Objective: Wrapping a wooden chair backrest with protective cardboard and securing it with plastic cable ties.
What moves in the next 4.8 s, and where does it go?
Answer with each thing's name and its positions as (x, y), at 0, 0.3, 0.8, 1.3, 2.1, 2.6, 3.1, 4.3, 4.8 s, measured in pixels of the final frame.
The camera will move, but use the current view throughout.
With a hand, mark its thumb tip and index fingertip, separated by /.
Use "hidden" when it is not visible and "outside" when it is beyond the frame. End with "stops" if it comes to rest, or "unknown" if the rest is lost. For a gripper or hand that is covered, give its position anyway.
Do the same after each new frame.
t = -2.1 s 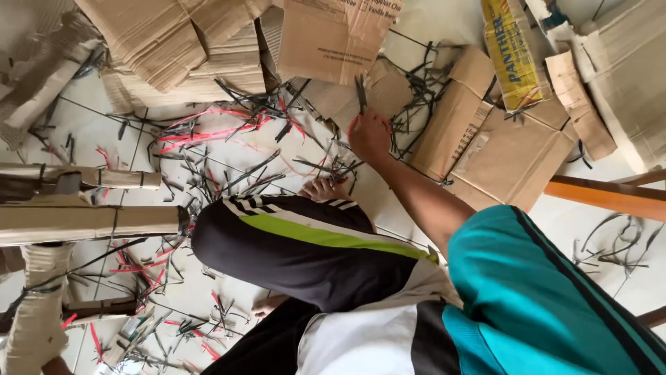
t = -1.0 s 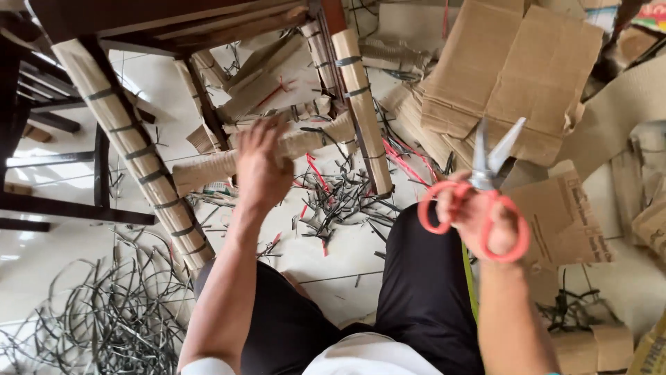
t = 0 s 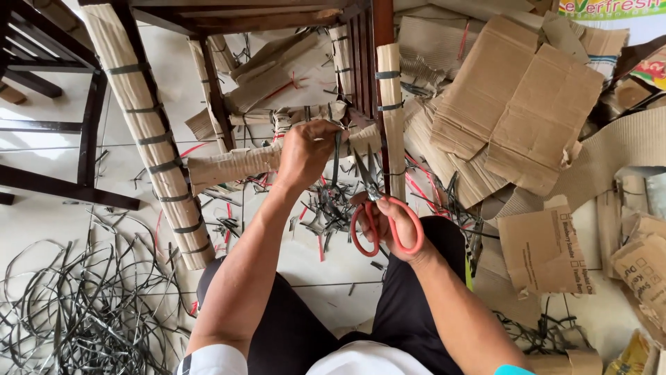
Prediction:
red-handled scissors: (377, 200) (367, 188) (362, 186) (349, 229) (340, 253) (328, 246) stops
black plastic tie strip: (336, 167) (333, 165) (331, 170) (270, 206) (267, 207) (270, 204) (321, 187) (276, 199) (242, 211)
left hand: (335, 136)/(347, 131) (343, 133)/(346, 133) (342, 139)/(343, 137) (270, 149)/(273, 147) (250, 161)/(257, 157) (256, 162)/(261, 156) (285, 173)/(282, 142) (236, 171)/(223, 141) (213, 178)/(207, 156)
right hand: (378, 198)/(361, 214) (365, 178)/(346, 201) (358, 175)/(341, 184) (335, 237)/(332, 227) (338, 253)/(348, 238) (298, 201)/(300, 211) (317, 193)/(302, 200) (272, 188)/(258, 195) (240, 211)/(229, 222)

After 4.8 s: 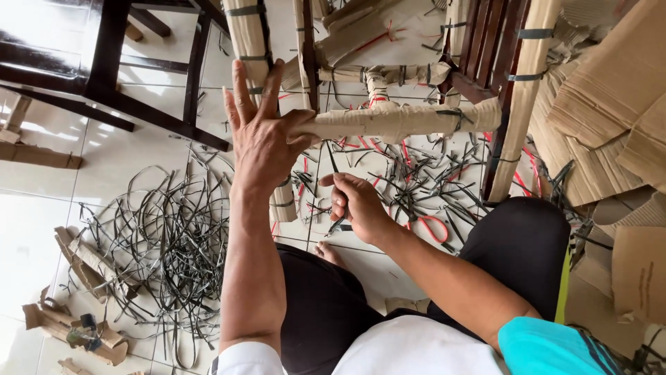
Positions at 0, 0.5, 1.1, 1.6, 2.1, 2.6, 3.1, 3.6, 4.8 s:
black plastic tie strip: (336, 177) (301, 172) (310, 181) (309, 190) (312, 180) (302, 197) (316, 196) (278, 229) (294, 137)
left hand: (317, 141)/(315, 117) (311, 124)/(308, 122) (300, 119)/(296, 103) (302, 106)/(304, 115) (306, 114)/(307, 122) (304, 111)/(306, 116) (300, 141)/(307, 144) (296, 133)/(306, 140) (296, 137)/(301, 139)
right hand: (334, 177)/(322, 186) (306, 148)/(307, 159) (316, 154)/(326, 152) (303, 153)/(307, 164) (311, 148)/(314, 152) (293, 221)/(287, 236) (316, 182)/(304, 197) (315, 170)/(315, 160) (300, 127)/(300, 129)

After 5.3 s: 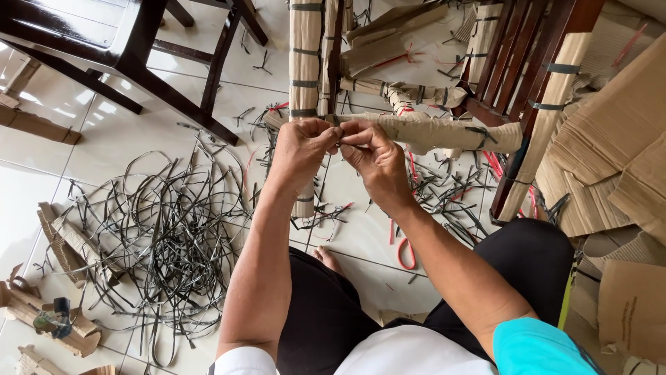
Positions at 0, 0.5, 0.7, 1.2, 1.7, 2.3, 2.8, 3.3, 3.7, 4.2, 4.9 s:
left hand: (338, 133)/(342, 135) (337, 136)/(340, 131) (330, 131)/(334, 124) (329, 132)/(334, 123) (326, 130)/(333, 122) (333, 128)/(337, 119) (331, 123)/(326, 100) (327, 122)/(321, 96) (320, 118)/(325, 92) (321, 102)/(335, 88) (322, 120)/(319, 122)
right hand: (344, 145)/(344, 140) (347, 142)/(350, 114) (346, 138)/(349, 114) (341, 135)/(336, 125) (345, 131)/(337, 126) (345, 134)/(337, 131) (346, 130)/(337, 118) (342, 129)/(337, 119) (349, 125)/(345, 135) (338, 148)/(338, 152) (348, 106)/(347, 123)

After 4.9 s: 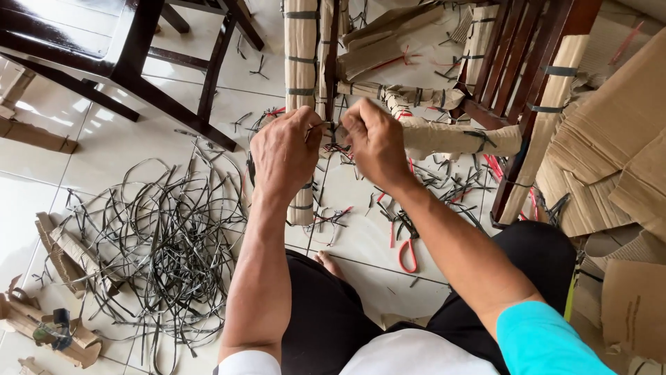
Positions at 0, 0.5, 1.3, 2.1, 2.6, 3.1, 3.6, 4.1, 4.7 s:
black plastic tie strip: (327, 133) (331, 132) (332, 132) (323, 129) (329, 125) (331, 120) (326, 125) stops
left hand: (319, 127)/(317, 129) (325, 119)/(324, 120) (327, 134)/(339, 132) (329, 126)/(326, 124) (326, 124)/(327, 126) (329, 122)/(328, 122) (325, 124)/(322, 128) (322, 121)/(328, 125) (320, 133)/(327, 134)
right hand: (345, 113)/(345, 130) (347, 122)/(344, 136) (340, 126)/(337, 130) (331, 110)/(332, 107) (336, 118)/(326, 115) (339, 120)/(329, 116) (338, 116)/(328, 115) (340, 123)/(334, 119) (339, 103)/(343, 112)

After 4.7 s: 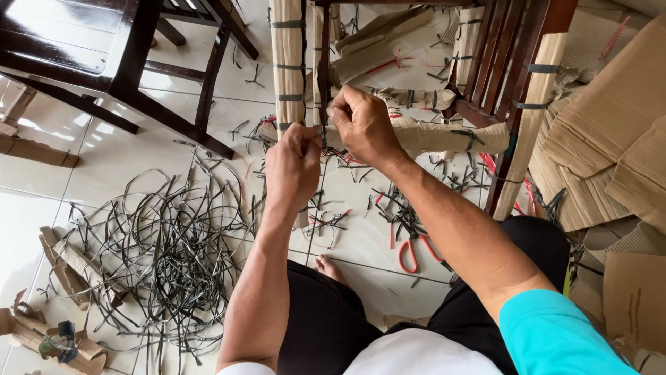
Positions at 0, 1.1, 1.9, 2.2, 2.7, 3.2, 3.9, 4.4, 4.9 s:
red-handled scissors: (412, 240) (412, 240) (431, 230) (418, 244) (412, 266) (359, 220) (333, 200) (329, 177) (374, 234)
black plastic tie strip: (321, 131) (326, 134) (324, 124) (320, 129) (316, 136) (318, 138) (317, 136) (316, 137) (306, 142)
left hand: (312, 136)/(319, 137) (325, 134)/(324, 123) (325, 121)/(323, 132) (313, 121)/(314, 132) (308, 130)/(311, 133) (308, 130)/(313, 134) (308, 131)/(314, 136) (308, 135)/(313, 140) (304, 129)/(314, 132)
right hand: (329, 107)/(333, 115) (384, 219)/(377, 217) (423, 240)/(432, 229) (419, 255)/(425, 241) (404, 277)/(402, 262) (353, 216)/(339, 220) (333, 193)/(317, 194) (324, 171)/(311, 183) (362, 239)/(365, 236)

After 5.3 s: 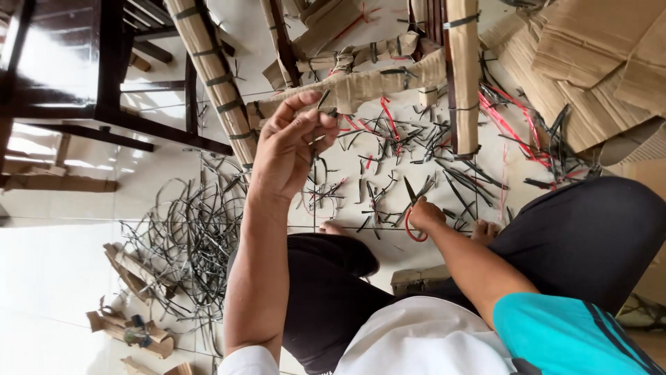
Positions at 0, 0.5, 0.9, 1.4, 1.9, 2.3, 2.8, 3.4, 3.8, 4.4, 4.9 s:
red-handled scissors: (416, 208) (406, 216) stops
black plastic tie strip: (315, 130) (364, 125) (372, 136) (356, 135) (305, 140) (276, 130) (336, 127) (337, 133) (332, 127) (345, 123) (358, 120)
left hand: (311, 115)/(312, 96) (359, 91)/(369, 83) (360, 92)/(366, 92) (340, 111)/(353, 113) (230, 85)/(245, 78) (232, 86)/(248, 81) (309, 89)/(335, 106) (336, 106)/(336, 117) (305, 92)/(308, 104) (343, 126)/(345, 129) (360, 139)/(356, 141)
right hand: (410, 215)/(421, 203) (381, 175)/(373, 158) (380, 142)/(377, 157) (376, 130)/(369, 146) (379, 177)/(388, 188) (365, 176)/(352, 166) (340, 154)/(340, 160) (341, 154)/(346, 159) (349, 154)/(354, 151) (359, 129)/(355, 130) (360, 127)/(362, 124)

